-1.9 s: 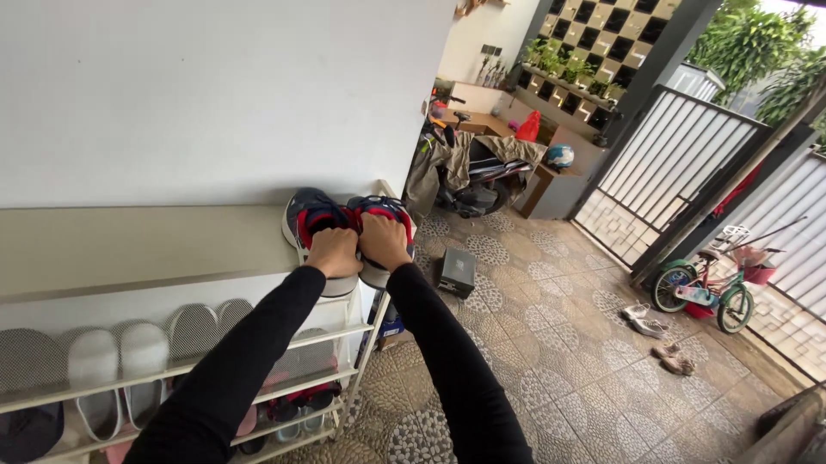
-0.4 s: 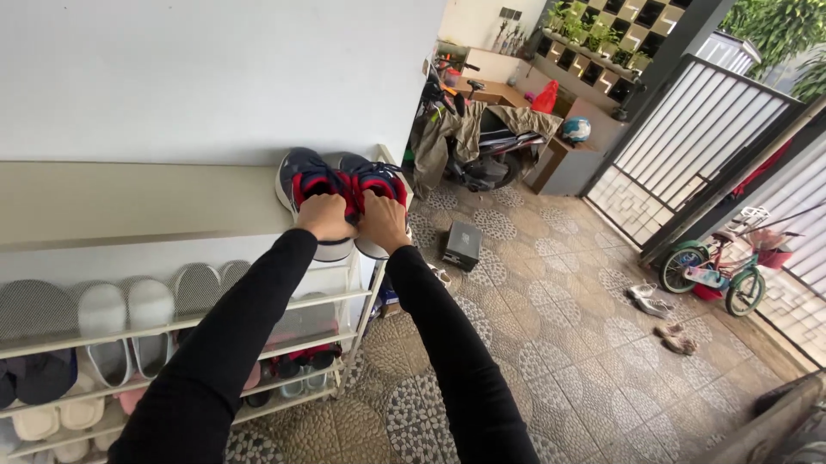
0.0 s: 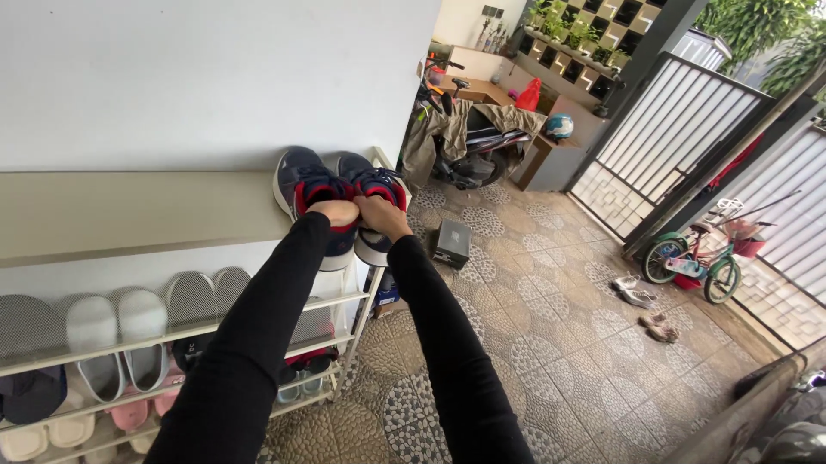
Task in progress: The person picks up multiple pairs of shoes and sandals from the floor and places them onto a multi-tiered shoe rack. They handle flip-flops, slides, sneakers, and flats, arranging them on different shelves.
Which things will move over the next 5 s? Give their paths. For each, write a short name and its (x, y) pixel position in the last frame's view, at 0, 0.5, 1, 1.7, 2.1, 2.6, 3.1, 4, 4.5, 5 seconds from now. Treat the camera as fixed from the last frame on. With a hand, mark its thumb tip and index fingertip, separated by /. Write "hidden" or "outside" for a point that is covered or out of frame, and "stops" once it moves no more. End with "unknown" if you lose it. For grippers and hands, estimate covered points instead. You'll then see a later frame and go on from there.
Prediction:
navy sneaker with red lining: (311, 200) (318, 193) (303, 298) (311, 297) (314, 275) (311, 269) (311, 273) (309, 271) (297, 264) (297, 264)
navy sneaker with red lining: (377, 200) (375, 199) (365, 288) (361, 286) (361, 266) (355, 263) (354, 260) (354, 265) (342, 257) (342, 257)
left hand: (363, 221)/(351, 222) (352, 248)/(351, 251) (313, 334)/(276, 290) (316, 326)/(286, 289) (312, 287)/(286, 249) (304, 279)/(282, 241) (293, 287)/(282, 247) (312, 302)/(274, 267) (396, 305)/(391, 291) (425, 303)/(424, 297)
right hand: (357, 194)/(366, 209) (357, 220)/(371, 220) (341, 324)/(356, 319) (337, 319)/(349, 308) (335, 285)/(346, 277) (329, 284)/(339, 271) (315, 291)/(339, 276) (359, 304)/(369, 267) (417, 286)/(421, 268) (438, 292)/(439, 279)

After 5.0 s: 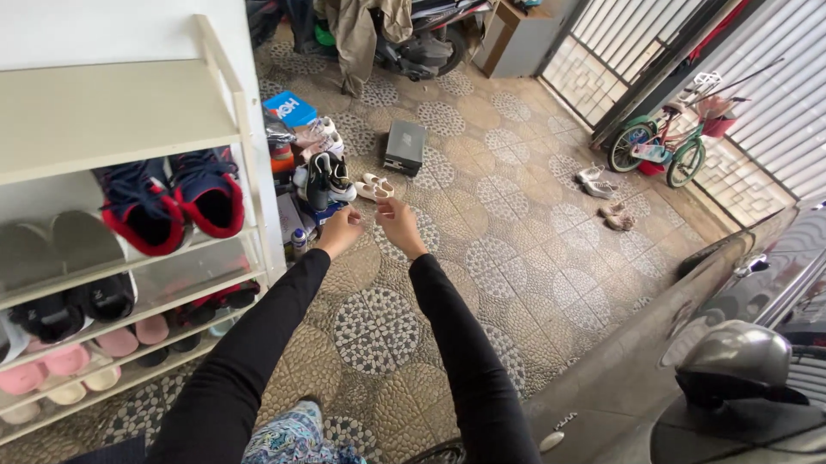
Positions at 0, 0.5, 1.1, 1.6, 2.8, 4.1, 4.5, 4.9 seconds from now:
black sneaker with gold heel: (318, 182) (318, 182) (318, 182) (318, 182) (322, 178) (279, 74) (265, 90) (202, 193)
black sneaker with gold heel: (337, 175) (337, 175) (337, 175) (337, 175) (337, 163) (334, 35) (337, 36) (287, 99)
left hand: (362, 228)/(362, 220) (360, 208)/(358, 208) (347, 203)/(343, 205) (348, 213)/(346, 217) (349, 205)/(341, 218) (306, 138)/(292, 144) (310, 162)/(274, 173) (280, 236)/(239, 252)
right hand: (374, 215)/(375, 200) (381, 207)/(381, 194) (359, 207)/(353, 201) (354, 201)/(350, 200) (327, 194)/(328, 199) (325, 79)/(327, 82) (329, 93)/(336, 100) (294, 160)/(303, 164)

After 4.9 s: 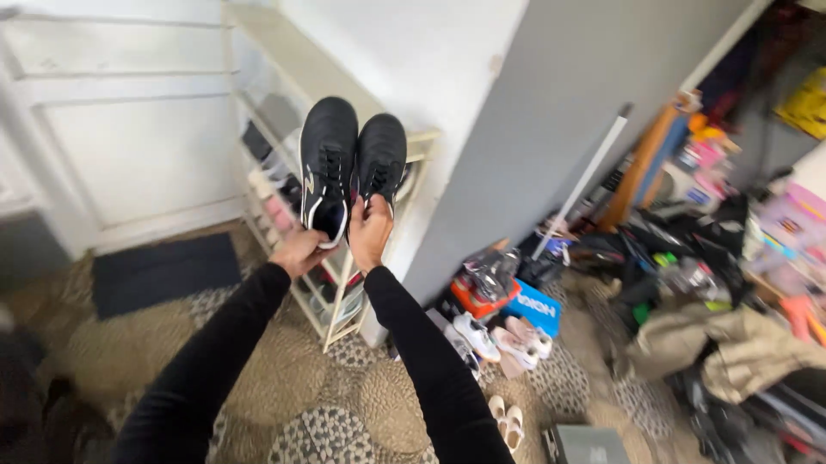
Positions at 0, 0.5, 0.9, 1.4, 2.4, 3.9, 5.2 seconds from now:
black sneaker with gold heel: (328, 168) (248, 170) (224, 157) (251, 155) (317, 159) (252, 127) (411, 183)
black sneaker with gold heel: (381, 165) (298, 161) (268, 163) (281, 157) (333, 166) (263, 133) (403, 176)
left hand: (331, 234)/(319, 219) (257, 241)/(233, 223) (216, 218)/(189, 189) (236, 198)/(225, 179) (293, 177)/(300, 164) (226, 134)/(231, 132) (397, 175)/(398, 188)
right hand: (361, 197)/(365, 207) (281, 194)/(289, 202) (254, 184)/(261, 195) (270, 173)/(275, 183) (332, 181)/(335, 185) (276, 146)/(284, 151) (433, 180)/(429, 187)

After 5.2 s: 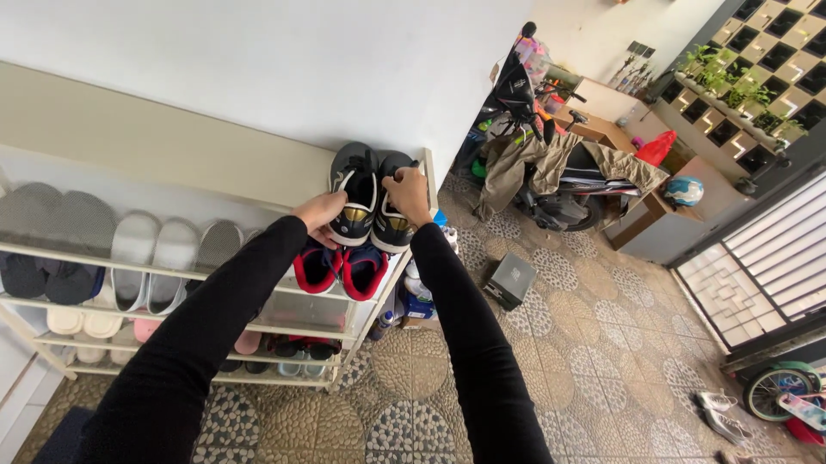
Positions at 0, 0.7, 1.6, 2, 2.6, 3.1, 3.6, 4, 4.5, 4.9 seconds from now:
black sneaker with gold heel: (352, 193) (363, 199) (412, 220) stops
black sneaker with gold heel: (394, 202) (404, 208) (428, 201) stops
white sneaker with gray laces: hidden hidden (426, 288) (426, 288) (426, 288) (426, 288) (426, 288) (405, 306) (397, 312) (405, 304)
left hand: (352, 197)/(338, 206) (366, 188)/(344, 168) (471, 239)/(468, 234) (461, 259)/(458, 261) (434, 275)/(430, 276) (419, 284)/(409, 285) (418, 314)/(404, 314) (416, 335)/(405, 343) (409, 337)/(400, 341) (402, 329)/(395, 335)
right hand: (391, 181)/(395, 190) (389, 183)/(399, 193) (476, 232)/(479, 228) (472, 255)/(474, 251) (454, 273)/(459, 268) (440, 281)/(439, 281) (431, 293)/(431, 291) (413, 300)/(410, 303) (401, 287)/(404, 298) (424, 298)/(425, 305)

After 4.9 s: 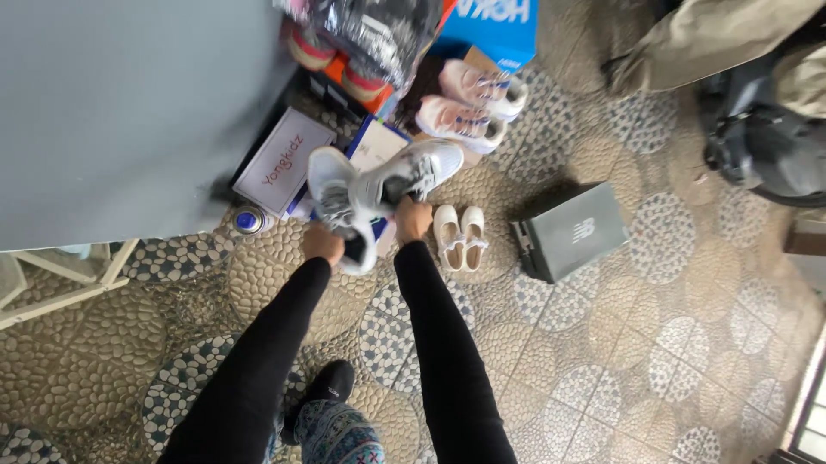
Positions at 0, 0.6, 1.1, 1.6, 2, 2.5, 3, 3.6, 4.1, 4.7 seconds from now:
white sneaker with gray laces: (339, 209) (305, 158) outside hidden hidden hidden hidden hidden hidden hidden
white sneaker with gray laces: (407, 178) (401, 152) outside hidden hidden hidden hidden hidden hidden hidden
left hand: (338, 232)/(329, 230) (279, 170)/(278, 157) (76, 10)/outside unknown
right hand: (405, 199)/(403, 208) (412, 179)/(425, 181) (502, 30)/(500, 42) unknown

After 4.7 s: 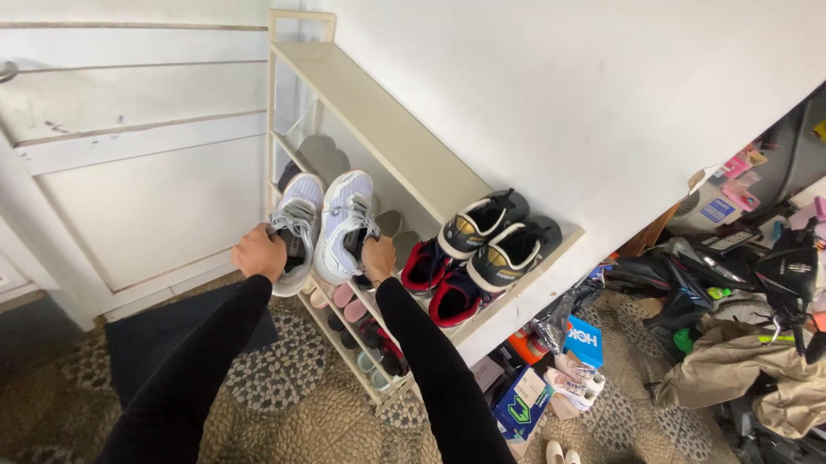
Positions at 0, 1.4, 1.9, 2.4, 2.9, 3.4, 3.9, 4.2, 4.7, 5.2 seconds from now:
white sneaker with gray laces: (294, 232) (364, 215) (364, 211) (377, 209) (410, 233) (428, 250) (430, 256) (427, 256) (425, 255) (427, 267)
white sneaker with gray laces: (345, 226) (403, 239) (400, 234) (407, 216) (399, 202) (410, 226) (412, 238) (407, 235) (406, 239) (405, 242)
left hand: (270, 236)/(270, 229) (349, 207)/(352, 205) (347, 205)/(350, 202) (359, 202)/(364, 196) (398, 228)/(398, 223) (397, 239)/(394, 247) (397, 265)/(405, 254) (389, 252)/(395, 250) (393, 255)/(396, 254) (392, 260)/(389, 264)
right hand: (374, 233)/(371, 237) (412, 248)/(425, 243) (402, 235)/(419, 234) (387, 209)/(384, 225) (413, 251)/(421, 256) (436, 261)/(444, 262) (439, 268)/(450, 263) (432, 273)/(453, 259) (430, 265)/(433, 258) (411, 288)/(408, 290)

